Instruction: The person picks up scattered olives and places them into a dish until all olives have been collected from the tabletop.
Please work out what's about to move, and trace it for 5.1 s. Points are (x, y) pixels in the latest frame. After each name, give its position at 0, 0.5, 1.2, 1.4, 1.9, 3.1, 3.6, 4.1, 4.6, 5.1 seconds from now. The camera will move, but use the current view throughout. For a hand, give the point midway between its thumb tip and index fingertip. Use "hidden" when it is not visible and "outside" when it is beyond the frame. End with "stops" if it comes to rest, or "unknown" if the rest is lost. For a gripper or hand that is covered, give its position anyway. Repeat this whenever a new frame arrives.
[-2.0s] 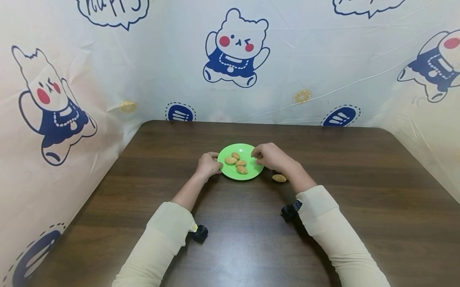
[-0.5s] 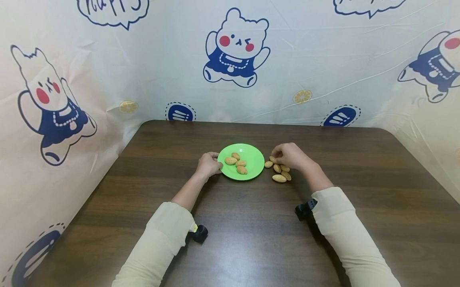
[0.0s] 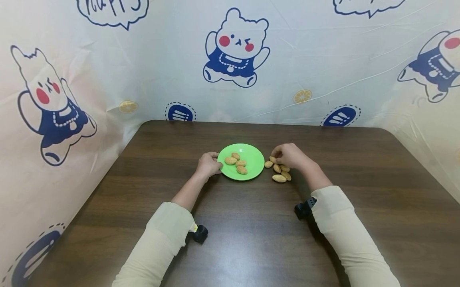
yellow-orange olive: (273, 159) (273, 159) (272, 158) (271, 158) (269, 156) (256, 154) (248, 154) (242, 152) stops
right hand: (266, 160) (266, 159) (265, 158) (265, 157) (263, 156) (248, 154) (241, 154) (234, 153) stops

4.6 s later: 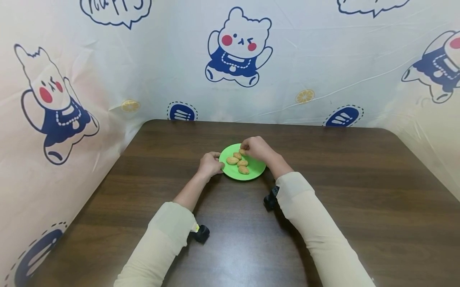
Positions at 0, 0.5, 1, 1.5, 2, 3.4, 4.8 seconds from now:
right hand: (234, 151) (235, 151) (236, 149) (241, 150) (251, 151) (263, 163) (264, 163)

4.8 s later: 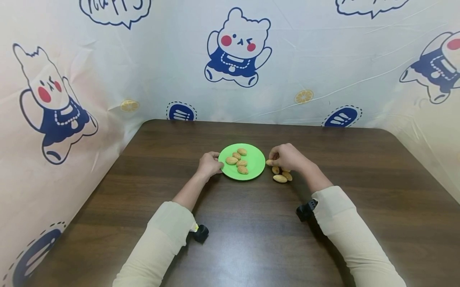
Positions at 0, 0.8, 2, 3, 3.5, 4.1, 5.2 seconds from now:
yellow-orange olive: (270, 162) (269, 158) (257, 155) (247, 155) stops
right hand: (263, 163) (262, 159) (249, 155) (239, 156) (238, 157) (239, 158) (251, 155)

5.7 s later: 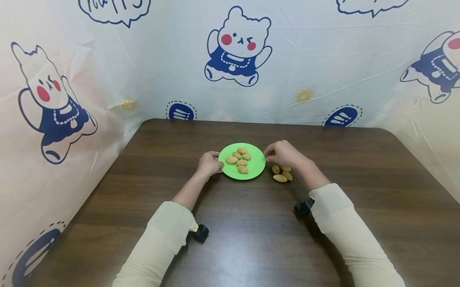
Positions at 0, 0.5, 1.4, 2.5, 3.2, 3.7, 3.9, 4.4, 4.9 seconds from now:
yellow-orange olive: (280, 178) (280, 178) (279, 179) (278, 182) (274, 179) (270, 177) (267, 176) (264, 173) (259, 170)
right hand: (259, 158) (267, 166) (274, 179) (271, 184) (266, 181) (262, 179) (259, 178) (256, 175) (251, 172)

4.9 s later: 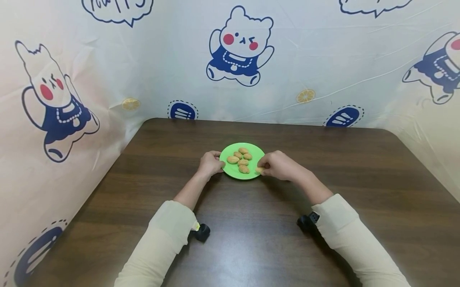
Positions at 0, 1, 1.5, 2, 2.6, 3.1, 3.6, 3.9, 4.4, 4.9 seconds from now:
yellow-orange olive: (261, 170) (252, 165) stops
right hand: (252, 172) (245, 165) (242, 165) (243, 166) (242, 166) (244, 165) (248, 165) (254, 162) (264, 159) (276, 161)

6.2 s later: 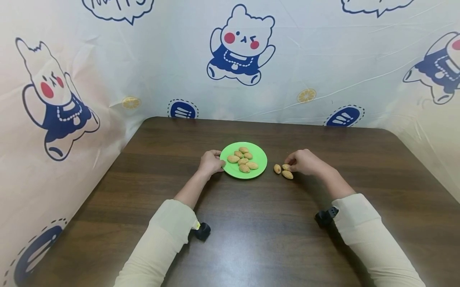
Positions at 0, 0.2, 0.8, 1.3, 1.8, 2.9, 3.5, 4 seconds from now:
yellow-orange olive: (287, 167) (287, 167) (286, 166) (285, 164) (281, 161) (271, 160) (263, 159) (258, 159)
right hand: (281, 168) (280, 168) (280, 167) (278, 165) (274, 161) (262, 161) (255, 159) (250, 157)

